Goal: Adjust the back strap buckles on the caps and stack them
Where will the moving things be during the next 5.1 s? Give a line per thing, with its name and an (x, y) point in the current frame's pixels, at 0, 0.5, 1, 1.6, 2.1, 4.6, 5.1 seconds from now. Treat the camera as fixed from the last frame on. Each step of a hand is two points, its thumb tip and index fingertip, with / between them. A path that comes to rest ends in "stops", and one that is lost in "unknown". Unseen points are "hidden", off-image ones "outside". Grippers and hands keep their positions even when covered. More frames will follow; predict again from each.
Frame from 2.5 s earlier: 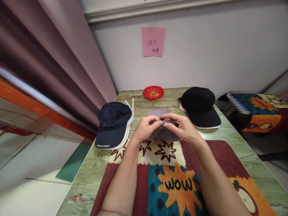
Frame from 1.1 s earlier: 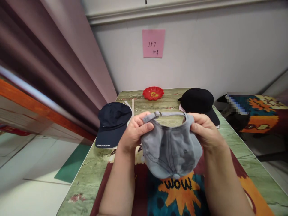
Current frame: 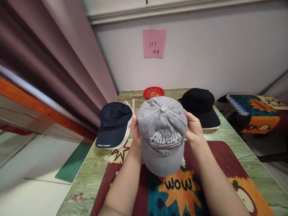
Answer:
grey "Always" cap: (162, 135) (164, 130) (150, 117) (151, 114) (176, 102) (196, 108) (198, 111)
left hand: (133, 114)/(150, 110) (140, 110)/(155, 108) (131, 110)/(141, 104) (136, 111)/(143, 104) (156, 113)/(167, 117) (157, 126)/(157, 127) (166, 152)/(169, 149)
right hand: (182, 110)/(174, 112) (179, 116)/(176, 111) (168, 113)/(162, 119) (168, 114)/(167, 112) (190, 103)/(191, 98) (194, 121)/(212, 114) (194, 124)/(215, 119)

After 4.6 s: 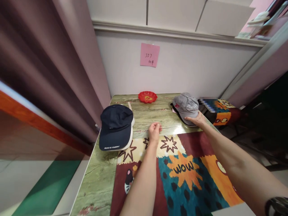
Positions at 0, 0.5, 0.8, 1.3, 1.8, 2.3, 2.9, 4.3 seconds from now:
navy cap with white lettering: (116, 127) (116, 127) (116, 127) (116, 127) (116, 127) (116, 127) (120, 125) (174, 133)
left hand: (160, 124)/(159, 124) (170, 144)/(172, 141) (171, 144)/(172, 144) (170, 144)/(172, 143) (171, 144)/(172, 143) (163, 135)/(162, 130) (113, 113)/(112, 115) (149, 118)/(158, 122)
right hand: (185, 118)/(196, 112) (185, 120)/(198, 115) (185, 120)/(198, 115) (184, 119)/(199, 117) (186, 119)/(200, 115) (189, 121)/(204, 114) (199, 126)/(200, 119) (189, 109)/(177, 109)

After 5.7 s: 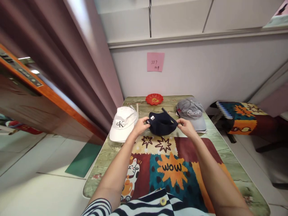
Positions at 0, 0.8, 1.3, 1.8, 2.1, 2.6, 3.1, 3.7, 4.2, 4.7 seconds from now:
left hand: (151, 125)/(152, 122) (154, 124)/(155, 119) (154, 123)/(156, 119) (158, 122)/(156, 117) (158, 121)/(157, 119) (159, 120)/(160, 117) (156, 121)/(155, 119) (157, 121)/(158, 118) (155, 121)/(158, 119) (153, 121)/(156, 119)
right hand: (177, 125)/(176, 124) (161, 126)/(162, 125) (167, 122)/(168, 124) (157, 120)/(158, 121) (160, 117)/(161, 120) (160, 116)/(160, 121) (165, 115)/(166, 121) (160, 119)/(161, 124) (159, 119)/(159, 125) (163, 118)/(161, 119)

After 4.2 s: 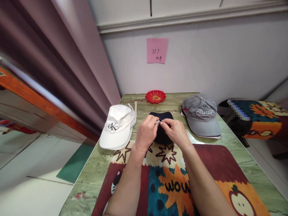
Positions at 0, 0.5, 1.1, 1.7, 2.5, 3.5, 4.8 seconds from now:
left hand: (155, 124)/(160, 121) (153, 124)/(157, 121) (159, 124)/(159, 120) (157, 125)/(162, 123) (160, 123)/(157, 119) (157, 121)/(155, 126) (154, 124)/(152, 128)
right hand: (161, 122)/(161, 129) (166, 120)/(165, 122) (166, 121)/(166, 127) (166, 125)/(167, 131) (161, 123)/(161, 123) (167, 123)/(163, 119) (167, 124)/(169, 129)

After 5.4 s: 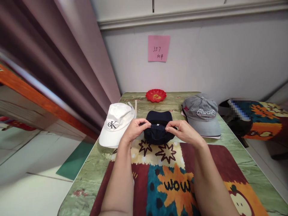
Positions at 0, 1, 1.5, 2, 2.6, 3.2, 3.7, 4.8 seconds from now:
navy cap with white lettering: (159, 128) (161, 128) (159, 124) (160, 134) (162, 127) (155, 121) (146, 110) (203, 107)
left hand: (151, 125)/(150, 128) (145, 126)/(147, 123) (146, 122)/(146, 118) (135, 111)/(147, 107) (143, 113)/(159, 110) (133, 113)/(146, 107) (135, 109)/(144, 103) (157, 114)/(159, 114)
right hand: (165, 128)/(169, 133) (174, 137)/(171, 124) (175, 123)/(171, 120) (176, 115)/(174, 112) (186, 109)/(174, 108) (178, 108)/(162, 117) (167, 114)/(167, 110) (217, 121)/(226, 119)

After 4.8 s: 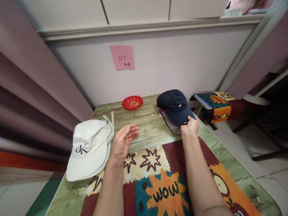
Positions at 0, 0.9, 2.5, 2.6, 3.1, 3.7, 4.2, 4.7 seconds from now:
navy cap with white lettering: (176, 107) (173, 107) (172, 112) stops
white CK cap: (88, 149) (88, 149) (81, 143) (85, 138) (147, 132) (146, 143) (143, 132) (141, 137)
left hand: (131, 126)/(135, 126) (124, 127)/(127, 126) (61, 147)/(61, 146) (62, 144)/(60, 143) (126, 127)/(126, 126) (111, 128)/(130, 124) (117, 130)/(116, 127) (126, 136)/(129, 135)
right hand: (189, 117)/(195, 114) (174, 118)/(185, 111) (158, 117)/(159, 115) (151, 120)/(154, 117) (160, 114)/(148, 112) (162, 115)/(152, 116) (160, 116)/(161, 112) (147, 132)/(149, 132)

